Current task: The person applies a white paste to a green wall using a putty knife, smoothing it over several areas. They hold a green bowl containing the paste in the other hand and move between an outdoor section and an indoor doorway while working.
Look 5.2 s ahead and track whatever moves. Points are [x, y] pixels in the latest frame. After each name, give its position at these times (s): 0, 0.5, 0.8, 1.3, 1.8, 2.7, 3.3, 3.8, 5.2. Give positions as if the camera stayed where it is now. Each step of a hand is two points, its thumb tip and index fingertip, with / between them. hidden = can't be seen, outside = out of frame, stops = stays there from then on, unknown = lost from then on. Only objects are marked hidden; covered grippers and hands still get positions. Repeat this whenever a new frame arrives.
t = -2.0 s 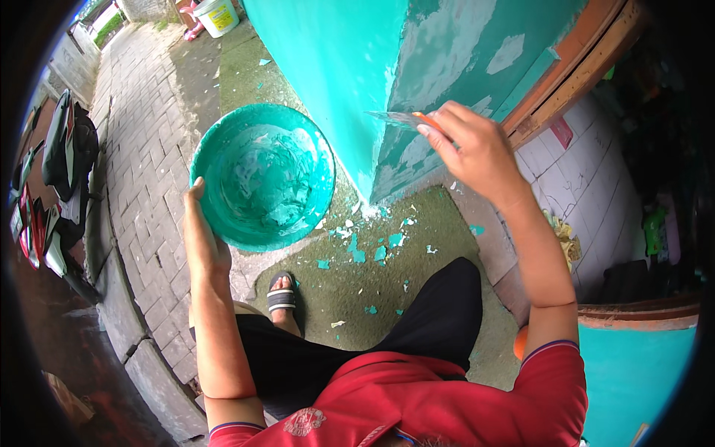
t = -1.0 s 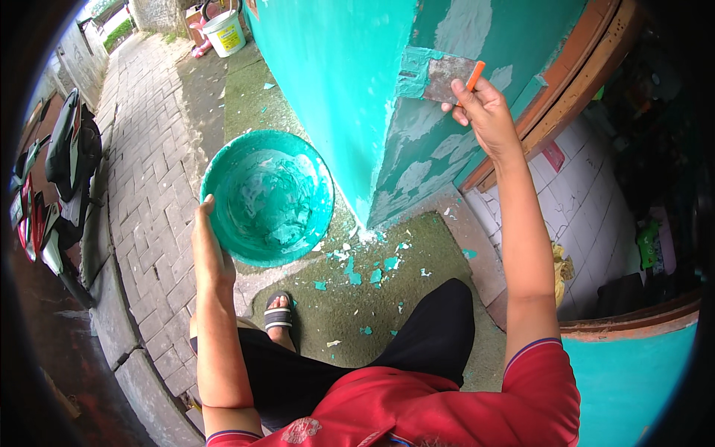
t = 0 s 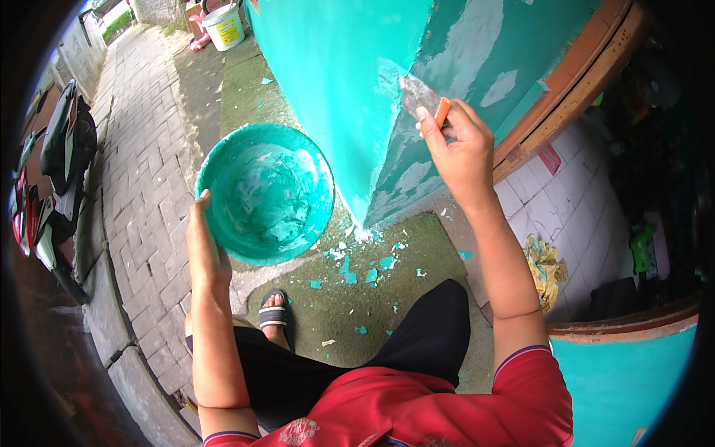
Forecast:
putty knife with orange handle: [416, 96] [444, 44] [449, 45] [468, 39] [489, 45] [487, 56] [425, 74] [437, 65] [463, 38]
right hand: [422, 114]/[433, 119] [448, 67]/[458, 76] [452, 68]/[460, 77] [471, 59]/[473, 67] [502, 65]/[498, 64] [498, 68]/[491, 67] [432, 91]/[447, 107] [441, 89]/[458, 110] [485, 58]/[490, 43]

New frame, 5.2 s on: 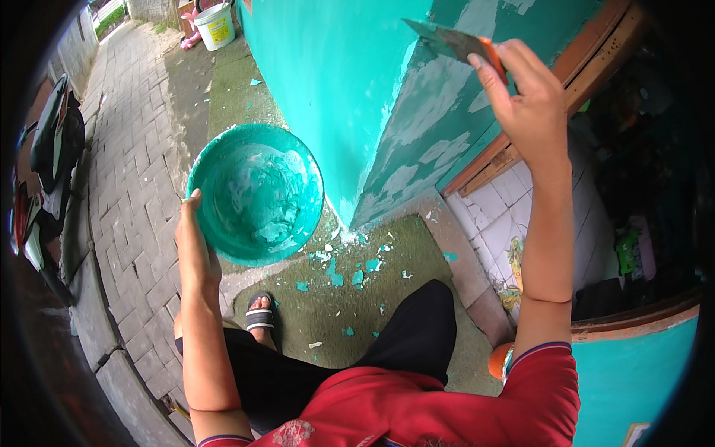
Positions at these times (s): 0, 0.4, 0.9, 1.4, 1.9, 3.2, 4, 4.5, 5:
green plastic bowl: [255, 194] [244, 194] [207, 182] [217, 180] [232, 173] [203, 253] [98, 105] [160, 21] [214, 8]
putty knife with orange handle: [458, 45] [512, 90] [413, 236] [395, 256] [398, 259] [393, 308] [371, 40] [339, 2] outside
left hand: [192, 193]/[209, 188] [181, 196]/[198, 187] [156, 200]/[171, 184] [170, 200]/[185, 184] [182, 191]/[199, 176] [149, 270]/[169, 272] [52, 115]/[74, 121] [124, 12]/[141, 24] outside/[196, 10]
right hand: [478, 64]/[484, 51] [520, 109]/[518, 102] [417, 241]/[415, 238] [399, 260]/[397, 257] [400, 262]/[399, 259] [395, 328]/[399, 318] [367, 45]/[395, 57] [336, 6]/[348, 8] outside

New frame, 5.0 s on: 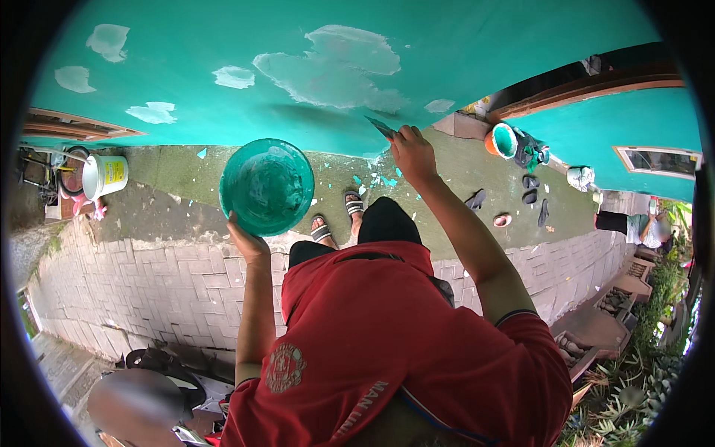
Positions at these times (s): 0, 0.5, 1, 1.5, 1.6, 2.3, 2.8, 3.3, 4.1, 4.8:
green plastic bowl: [266, 187] [254, 189] [259, 193] [259, 196] [257, 198] [252, 211] [255, 207] [256, 204] [258, 192] [261, 193]
putty knife with orange handle: [383, 129] [405, 110] [395, 111] [378, 124] [377, 115] [371, 103] [363, 107] [377, 114] [393, 108] [422, 157]
left hand: [229, 213]/[238, 201] [217, 215]/[226, 202] [222, 220]/[230, 207] [225, 223]/[232, 211] [223, 226]/[231, 214] [220, 238]/[229, 226] [222, 235]/[231, 224] [222, 232]/[230, 221] [221, 221]/[231, 207] [225, 220]/[235, 205]
right hand: [393, 142]/[395, 137] [415, 128]/[420, 128] [408, 126]/[413, 127] [394, 138]/[394, 136] [390, 132]/[391, 130] [386, 120]/[387, 117] [378, 123]/[380, 121] [390, 129]/[392, 129] [406, 124]/[412, 125] [416, 166]/[423, 165]

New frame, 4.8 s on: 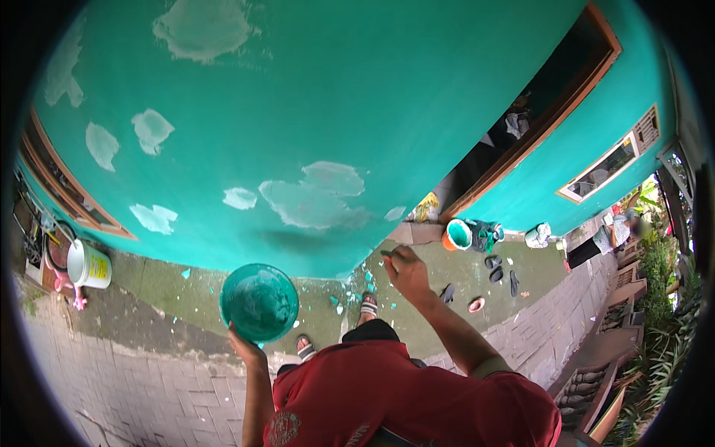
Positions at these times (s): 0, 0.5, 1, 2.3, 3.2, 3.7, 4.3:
green plastic bowl: [259, 303] [259, 296] [260, 296] [244, 320] [254, 311] [242, 308] [236, 325]
putty knife with orange handle: [389, 254] [355, 257] [350, 255] [276, 278] [291, 282] [269, 283] [263, 294]
left hand: [228, 324]/[235, 314] [229, 319]/[235, 307] [231, 318]/[236, 305] [224, 347]/[236, 339] [226, 331]/[241, 327] [216, 333]/[228, 325] [214, 350]/[226, 342]
right hand: [386, 261]/[391, 259] [358, 263]/[362, 261] [353, 261]/[360, 259] [290, 280]/[294, 285] [305, 281]/[310, 286] [279, 282]/[283, 286] [272, 291]/[275, 295]

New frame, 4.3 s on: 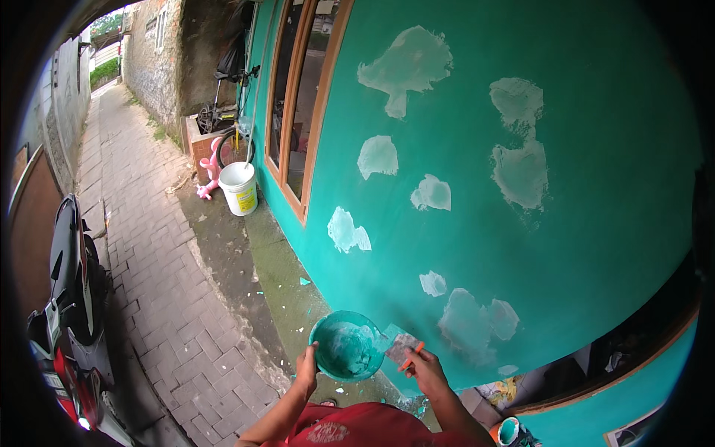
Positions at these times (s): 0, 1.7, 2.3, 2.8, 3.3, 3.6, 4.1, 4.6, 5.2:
green plastic bowl: [346, 346] [376, 371] [436, 438] outside [535, 415] [542, 392] [557, 376] [564, 352] [568, 320]
putty knife with orange handle: [400, 348] [425, 384] outside outside [564, 423] [586, 410] [592, 379] [596, 350] [596, 318]
left hand: [314, 343]/[321, 348] [344, 361]/[349, 368] [422, 423]/[417, 424] [476, 436]/[470, 437] [531, 401]/[523, 403] [541, 380]/[532, 379] [557, 367]/[548, 367] [561, 343]/[555, 345] [567, 310]/[560, 313]
right hand: [409, 350]/[405, 355] [430, 391]/[425, 392] outside outside [565, 431]/[564, 431] [587, 415]/[584, 416] [594, 384]/[592, 383] [598, 355]/[595, 354] [598, 322]/[596, 319]

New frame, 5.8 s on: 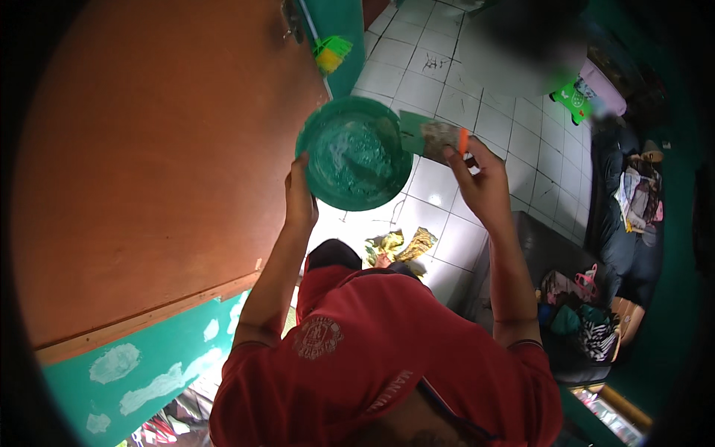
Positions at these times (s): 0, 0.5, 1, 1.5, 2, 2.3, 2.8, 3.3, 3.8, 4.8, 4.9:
green plastic bowl: [354, 153] [396, 65] [411, 26] [439, 9] outside outside outside [400, 38] [385, 61] [379, 54] [380, 54]
putty knife with orange handle: [432, 137] [413, 59] [416, 19] outside outside outside outside [409, 29] [392, 53] outside outside
left hand: [302, 154]/[317, 149] [354, 60]/[359, 65] [379, 21]/[385, 31] [417, 6]/[419, 15] outside outside [393, 2]/[396, 8] [395, 47]/[400, 49] [378, 70]/[383, 70] [367, 60]/[368, 62] [368, 61]/[369, 62]
right hand: [446, 152]/[447, 145] [428, 60]/[417, 59] [429, 15]/[427, 14] outside outside outside outside [408, 26]/[407, 25] [393, 51]/[392, 51] outside outside

